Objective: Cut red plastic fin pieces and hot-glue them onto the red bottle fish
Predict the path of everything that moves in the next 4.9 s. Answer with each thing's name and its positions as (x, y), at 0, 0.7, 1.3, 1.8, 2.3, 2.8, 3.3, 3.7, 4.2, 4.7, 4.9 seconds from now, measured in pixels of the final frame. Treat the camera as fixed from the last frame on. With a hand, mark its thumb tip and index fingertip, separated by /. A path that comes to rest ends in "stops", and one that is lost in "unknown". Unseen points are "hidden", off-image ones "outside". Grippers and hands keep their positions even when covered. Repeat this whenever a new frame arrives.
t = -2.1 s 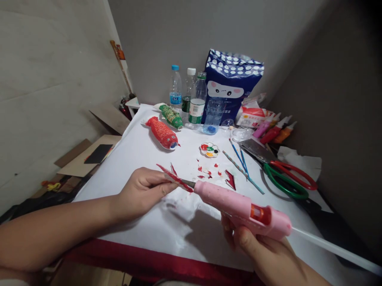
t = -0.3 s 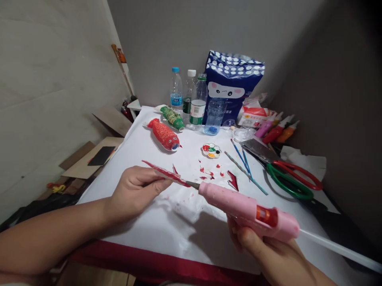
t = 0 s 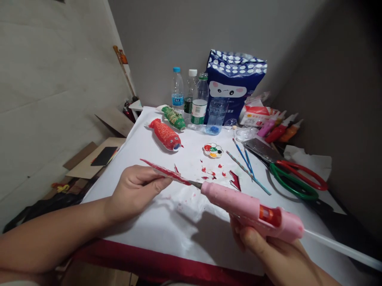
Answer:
red bottle fish: (166, 135) (166, 135) (166, 135) (166, 135) (164, 140) (142, 182) (145, 192) stops
long red plastic fin: (167, 172) (162, 169) (162, 163) (165, 176) (166, 170) (112, 140) (134, 179) (144, 168) (145, 173) stops
left hand: (171, 179)/(183, 176) (167, 177)/(173, 179) (161, 172)/(158, 184) (163, 180)/(160, 196) (164, 170)/(157, 188) (115, 146)/(101, 163) (127, 180)/(117, 188) (141, 168)/(135, 176) (130, 179)/(133, 176) (133, 182)/(135, 181) (133, 181)/(135, 181)

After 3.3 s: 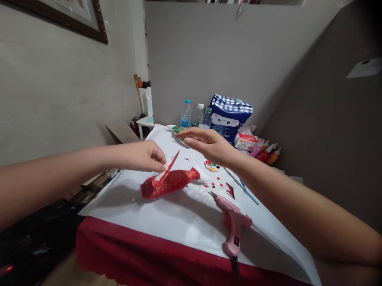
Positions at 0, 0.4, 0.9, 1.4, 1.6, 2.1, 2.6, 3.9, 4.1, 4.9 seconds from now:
left hand: (164, 169)/(157, 174) (170, 164)/(164, 170) (160, 172)/(159, 172) (160, 175)/(158, 176) (160, 175)/(159, 176) (160, 174)/(158, 177) (161, 176)/(157, 180) (158, 178)/(158, 183) stops
right hand: (184, 141)/(175, 141) (175, 158)/(175, 160) (176, 167)/(178, 170) (176, 169)/(178, 172) (176, 169)/(177, 173) (176, 170)/(177, 173) (177, 171)/(176, 174) (177, 174)/(177, 175) (177, 173)/(176, 174) (180, 169)/(180, 171)

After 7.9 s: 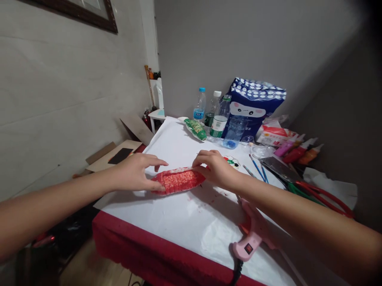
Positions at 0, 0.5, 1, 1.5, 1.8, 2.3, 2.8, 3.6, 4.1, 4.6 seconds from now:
red bottle fish: (178, 181) (172, 183) (169, 183) (171, 183) (174, 182) (177, 181) (176, 168) (192, 157) (187, 180) (195, 177)
long red plastic fin: (179, 170) (171, 172) (170, 173) (171, 171) (174, 171) (176, 169) (175, 156) (187, 156) (186, 170) (199, 165)
left hand: (164, 186)/(168, 166) (164, 195)/(167, 183) (165, 195)/(159, 186) (165, 193)/(162, 186) (166, 194)/(163, 185) (166, 193)/(161, 185) (158, 181)/(157, 172) (179, 187)/(169, 180) (173, 191)/(166, 188) (180, 174)/(177, 170)
right hand: (197, 167)/(193, 171) (177, 175)/(175, 169) (175, 173)/(171, 177) (175, 170)/(170, 167) (188, 167)/(185, 169) (189, 166)/(184, 169) (211, 144)/(209, 136) (187, 164)/(185, 158) (187, 172)/(186, 173) (205, 169)/(199, 166)

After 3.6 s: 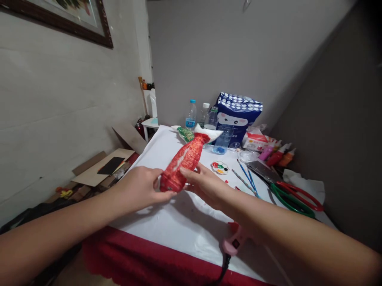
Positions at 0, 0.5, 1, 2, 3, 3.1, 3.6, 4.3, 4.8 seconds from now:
red bottle fish: (184, 162) (180, 184) (193, 178) stops
long red plastic fin: (180, 161) (179, 175) (191, 170) stops
left hand: (173, 191)/(164, 185) (167, 196)/(161, 194) (173, 180)/(171, 176) (174, 174)/(177, 163) (173, 169)/(176, 160) (174, 169)/(176, 160) (174, 166)/(170, 169) (173, 170)/(172, 172) (173, 171)/(173, 170)
right hand: (179, 169)/(178, 163) (180, 177)/(180, 179) (197, 174)/(192, 171) (190, 161)/(179, 162) (192, 161)/(184, 161) (194, 159)/(185, 161) (233, 164)/(230, 168) (216, 179)/(211, 179) (210, 181)/(207, 176)

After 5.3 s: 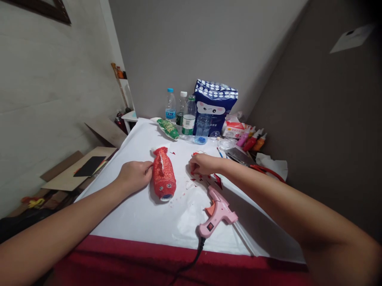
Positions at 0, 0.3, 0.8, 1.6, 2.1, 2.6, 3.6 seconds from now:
pink hot glue gun: (219, 210) (219, 210) (219, 210) (219, 210) (219, 210) (219, 210) (236, 218)
small red plastic fin piece: hidden (193, 173) (183, 177) (178, 201) (182, 202) (183, 202) (143, 167)
left hand: (151, 168)/(153, 168) (151, 168)/(153, 168) (156, 176)/(158, 176) (173, 202)/(164, 218) (178, 200)/(170, 214) (183, 203)/(174, 213) (148, 164)/(147, 162)

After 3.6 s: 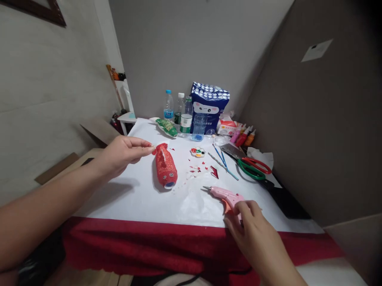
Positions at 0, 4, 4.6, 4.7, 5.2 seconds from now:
pink hot glue gun: (230, 199) hidden hidden hidden (212, 184)
small red plastic fin piece: (154, 151) (170, 161) (167, 158) (162, 153) (151, 144)
left hand: (157, 151)/(155, 151) (170, 159)/(165, 165) (168, 158)/(163, 162) (165, 154)/(158, 158) (153, 143)/(148, 146)

